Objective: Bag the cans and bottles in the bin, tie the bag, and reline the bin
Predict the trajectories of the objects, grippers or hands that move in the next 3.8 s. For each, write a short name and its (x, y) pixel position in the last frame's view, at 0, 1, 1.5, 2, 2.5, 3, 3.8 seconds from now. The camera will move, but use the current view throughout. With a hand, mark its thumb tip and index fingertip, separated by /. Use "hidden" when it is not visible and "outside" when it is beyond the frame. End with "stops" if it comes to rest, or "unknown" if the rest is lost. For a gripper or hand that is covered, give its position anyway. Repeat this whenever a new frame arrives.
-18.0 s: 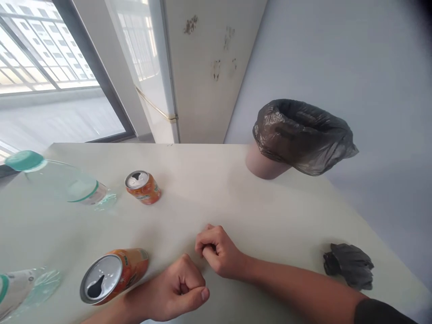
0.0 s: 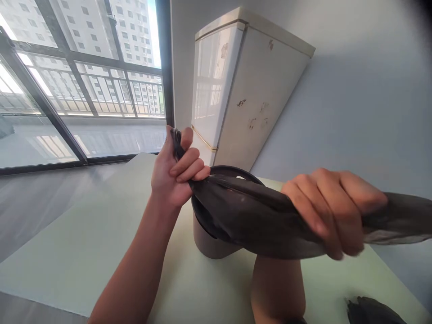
black trash bag: (253, 216) (243, 208) (238, 206) (237, 207) (231, 199) stops
left hand: (172, 122)/(195, 140) (254, 182)/(258, 182) (245, 167)/(241, 161) (233, 167)/(240, 165) (239, 159)/(232, 179) (237, 160)/(236, 166) (237, 171)/(235, 162)

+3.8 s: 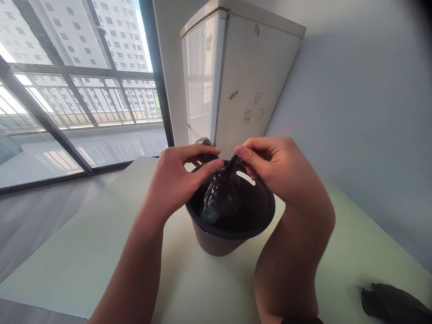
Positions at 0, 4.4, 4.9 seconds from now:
black trash bag: (221, 194) hidden (344, 247)
black trash bag: (394, 304) (394, 304) (409, 315)
left hand: (222, 163)/(221, 154) (203, 191)/(203, 183) (203, 191)/(202, 184)

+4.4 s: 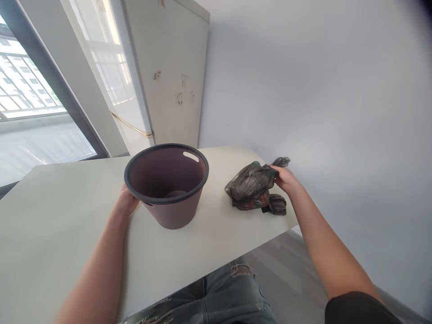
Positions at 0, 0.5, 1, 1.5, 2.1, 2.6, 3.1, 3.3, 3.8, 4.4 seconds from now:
black trash bag: (275, 204) (277, 205) (254, 247) (250, 244) outside outside outside (208, 315) outside outside

